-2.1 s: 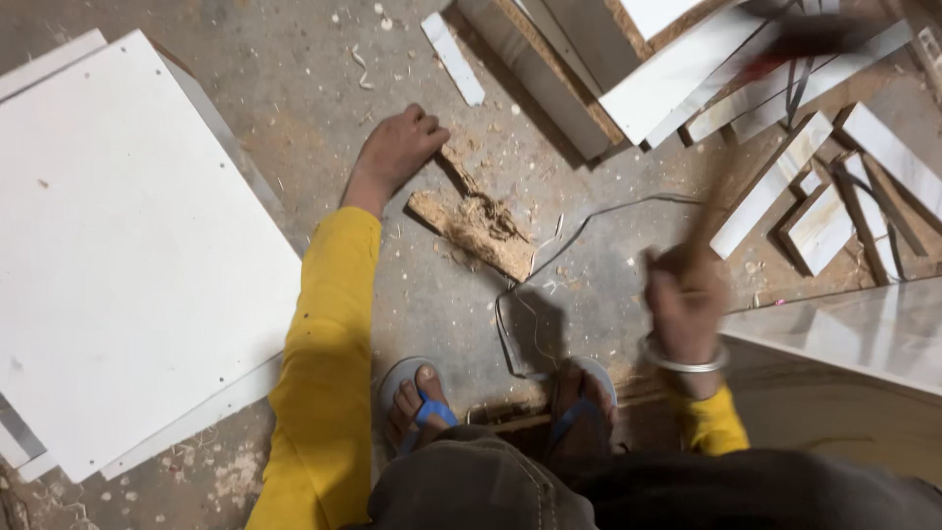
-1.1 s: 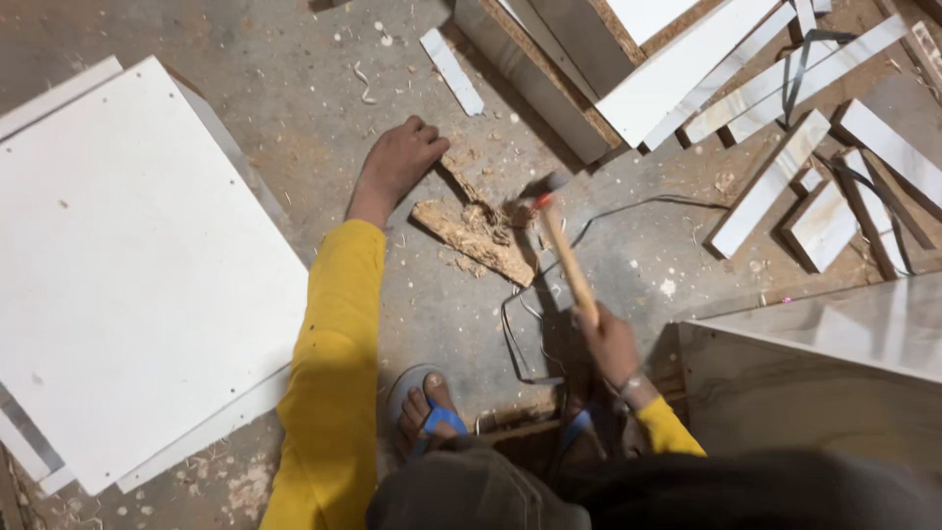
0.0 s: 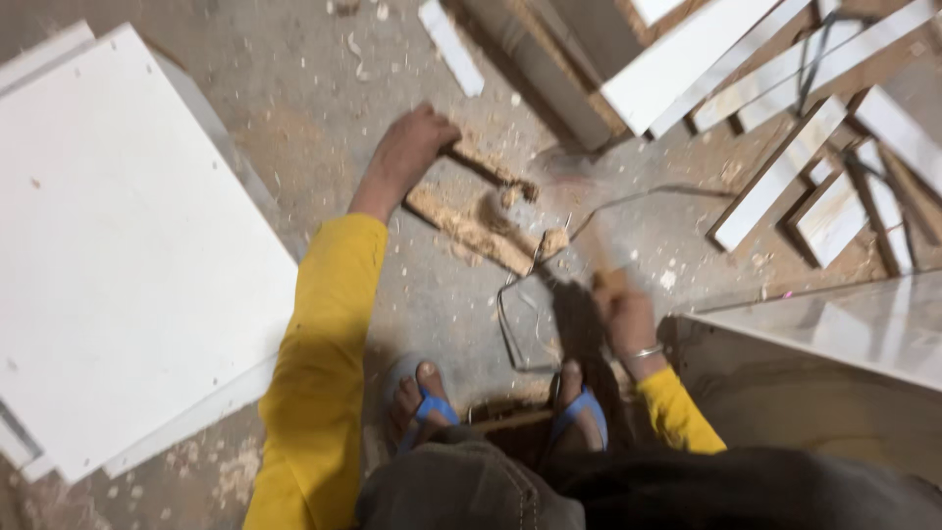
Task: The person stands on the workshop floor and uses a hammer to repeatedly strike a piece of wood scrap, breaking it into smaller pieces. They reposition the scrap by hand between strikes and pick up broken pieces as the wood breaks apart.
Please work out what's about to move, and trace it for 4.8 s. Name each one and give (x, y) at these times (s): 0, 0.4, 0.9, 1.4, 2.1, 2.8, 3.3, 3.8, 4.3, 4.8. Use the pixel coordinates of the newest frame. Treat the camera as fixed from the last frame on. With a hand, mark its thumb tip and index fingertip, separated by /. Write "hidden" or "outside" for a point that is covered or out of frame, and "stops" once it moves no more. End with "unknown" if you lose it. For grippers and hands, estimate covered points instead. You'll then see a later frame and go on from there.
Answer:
wooden-handled hammer with red collar: (596, 243) (752, 253) (760, 157) (552, 182) (721, 146) (646, 220) (725, 185) (726, 143) (654, 137) (571, 199)
left hand: (447, 142)/(452, 143) (450, 142)/(454, 142) (454, 170)/(455, 166) (458, 176)/(462, 165) (460, 175)/(452, 167) stops
right hand: (592, 288)/(604, 285) (612, 284)/(611, 294) (659, 260)/(651, 262) (558, 264)/(567, 267) (623, 258)/(614, 262) (590, 262)/(583, 263) (609, 257)/(604, 261) (632, 252)/(623, 256) (618, 235)/(615, 237) (572, 260)/(579, 261)

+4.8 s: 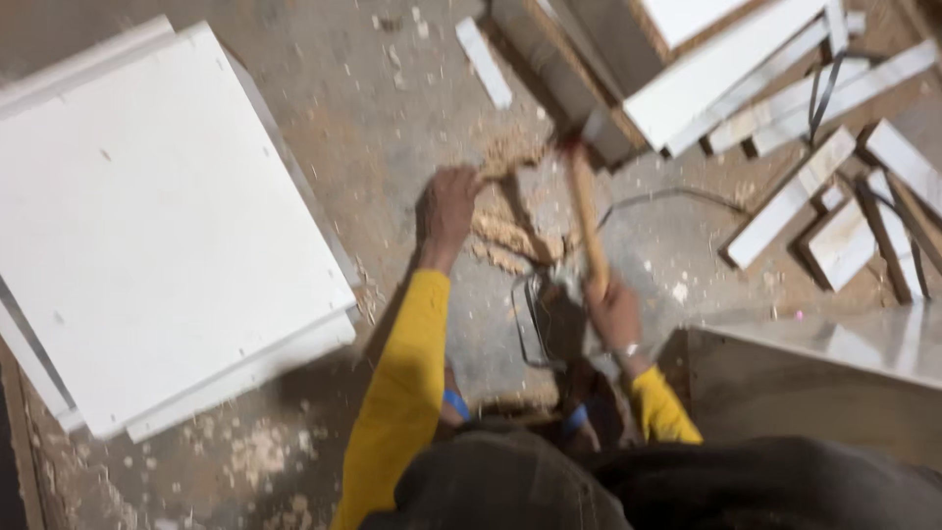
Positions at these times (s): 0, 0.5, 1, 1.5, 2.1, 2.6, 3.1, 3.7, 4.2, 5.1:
wooden-handled hammer with red collar: (587, 218) (550, 239) (746, 184) (630, 206) (653, 236) (753, 203) (717, 172) (756, 174) (593, 171) (646, 216)
narrow particleboard scrap: (509, 166) (507, 171) (525, 181) (509, 168) (507, 164) (509, 166) (506, 166) (507, 165) (507, 163) (492, 172)
left hand: (481, 184)/(473, 176) (479, 189)/(472, 181) (488, 213)/(480, 197) (466, 194)/(468, 177) stops
right hand: (586, 276)/(592, 278) (565, 283)/(573, 272) (653, 253)/(651, 258) (595, 271)/(593, 276) (593, 274)/(588, 272) (632, 264)/(621, 264) (626, 264)/(620, 267) (633, 252)/(625, 259) (598, 262)/(605, 264) (605, 266)/(606, 269)

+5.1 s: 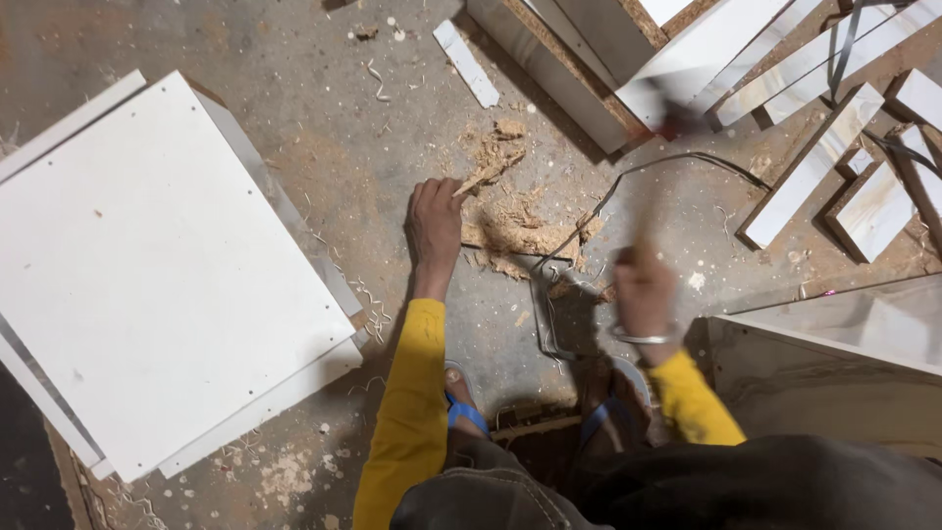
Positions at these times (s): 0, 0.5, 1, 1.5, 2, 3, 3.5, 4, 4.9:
wooden-handled hammer with red collar: (652, 203) (542, 238) (546, 210) (615, 183) (564, 209) (607, 260) (628, 281) (617, 279) (609, 282)
narrow particleboard scrap: (487, 174) (479, 177) (476, 181) (473, 183) (466, 186) (441, 172) stops
wide particleboard scrap with white laminate: (520, 240) (520, 240) (520, 240) (520, 240) (520, 240) (520, 240) (499, 223) (488, 190) (497, 202)
bent black packing strap: (614, 183) (614, 183) (614, 183) (614, 183) (614, 183) (614, 183) (587, 169) (556, 141) (547, 144)
left hand: (462, 194)/(458, 183) (458, 198)/(451, 186) (456, 196)/(446, 184) (461, 194)/(448, 187) (465, 193)/(447, 186) (467, 235)/(448, 209) (446, 269)/(435, 244) (460, 260)/(449, 244) (463, 239)/(453, 229)
right hand: (613, 259)/(615, 261) (559, 282)/(567, 281) (570, 267)/(581, 263) (591, 255)/(590, 263) (570, 263)/(576, 268) (601, 317)/(602, 326) (629, 328)/(624, 348) (601, 328)/(598, 341) (582, 314)/(586, 312)

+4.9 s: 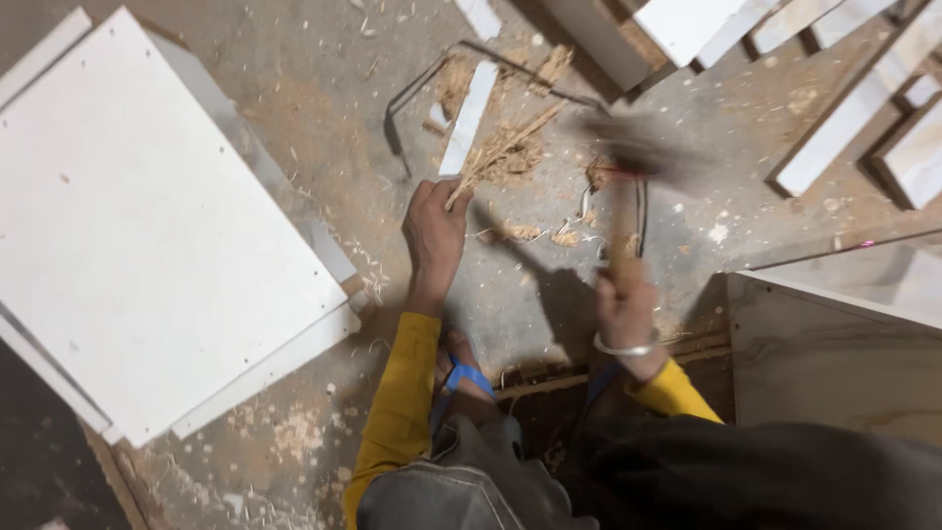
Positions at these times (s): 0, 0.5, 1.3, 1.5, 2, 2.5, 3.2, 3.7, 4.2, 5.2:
wooden-handled hammer with red collar: (624, 236) (679, 168) (622, 149) (573, 172) (560, 167) (571, 157) (544, 113) (530, 134) (544, 129) (542, 135)
wide particleboard scrap with white laminate: (502, 150) (511, 138) (497, 132) (494, 131) (485, 137) (490, 122) (486, 109) (469, 112) stops
left hand: (467, 192)/(457, 181) (468, 175)/(455, 165) (476, 173)/(465, 149) (475, 176)/(453, 138) (474, 173)/(450, 145) (474, 166)/(453, 140) (458, 125)/(457, 122) (440, 131)/(443, 128) (453, 130)/(447, 130) (453, 133)/(449, 130)
right hand: (594, 270)/(598, 268) (636, 237)/(637, 227) (619, 227)/(615, 218) (579, 202)/(589, 199) (568, 199)/(580, 189) (568, 200)/(579, 190) (562, 170)/(579, 172) (544, 181)/(559, 173) (556, 171)/(573, 155) (552, 188)/(564, 181)

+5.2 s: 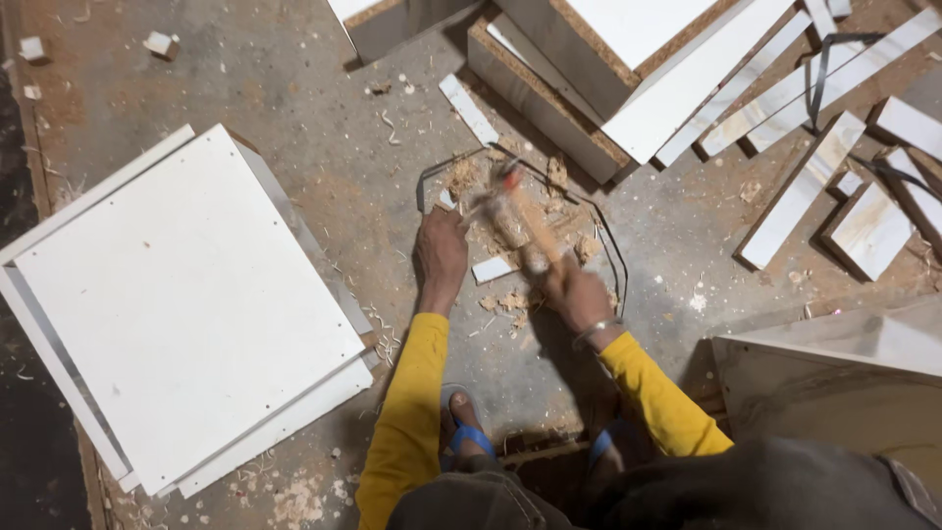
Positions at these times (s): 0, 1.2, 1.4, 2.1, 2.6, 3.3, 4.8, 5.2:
wooden-handled hammer with red collar: (536, 225) (530, 230) (555, 200) (558, 258) (555, 277) (555, 277) (552, 264) (530, 282)
wide particleboard scrap with white laminate: (480, 206) (484, 203) (489, 202) (470, 191) (489, 197) (480, 202) (466, 227) (475, 229)
left hand: (462, 225)/(458, 223) (460, 222)/(461, 223) (456, 223)/(458, 219) (469, 219)/(468, 214) (472, 199)/(476, 193) (493, 204)/(514, 218) (465, 236)/(462, 221) (462, 232)/(463, 224)
right hand: (548, 272)/(559, 265) (548, 269)/(560, 266) (556, 260)/(569, 261) (567, 295)/(588, 278) (528, 189)/(527, 172) (532, 205)/(527, 201) (559, 290)/(567, 282) (533, 303)/(539, 297)

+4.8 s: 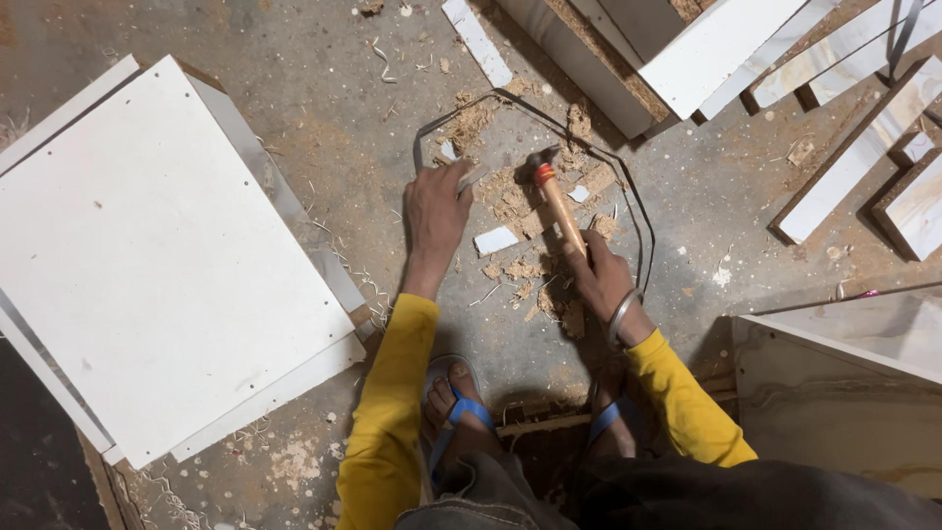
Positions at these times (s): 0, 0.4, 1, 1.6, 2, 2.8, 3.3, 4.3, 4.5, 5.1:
wooden-handled hammer with red collar: (565, 221) (540, 240) (544, 221) (547, 205) (539, 212) (559, 192) (542, 206) (575, 224) stops
wide particleboard scrap with white laminate: (471, 175) (481, 179) (471, 182) (473, 178) (472, 179) (474, 176) (475, 171) (498, 156) (517, 164) (519, 167)
left hand: (470, 186)/(467, 168) (467, 182)/(467, 172) (468, 186)/(465, 177) (464, 183)/(462, 175) (466, 183)/(460, 176) (466, 178)/(464, 174) (466, 179)/(464, 171) (504, 153)/(503, 141) (524, 164)/(531, 154) (525, 170)/(528, 163)
right hand: (570, 249)/(578, 239) (541, 263)/(547, 255) (552, 239)/(568, 228) (554, 231)/(570, 224) (552, 229)/(565, 222) (559, 215)/(573, 203) (552, 225)/(567, 221) (569, 201)/(581, 165) (546, 163)/(545, 135) (565, 125)/(544, 143)

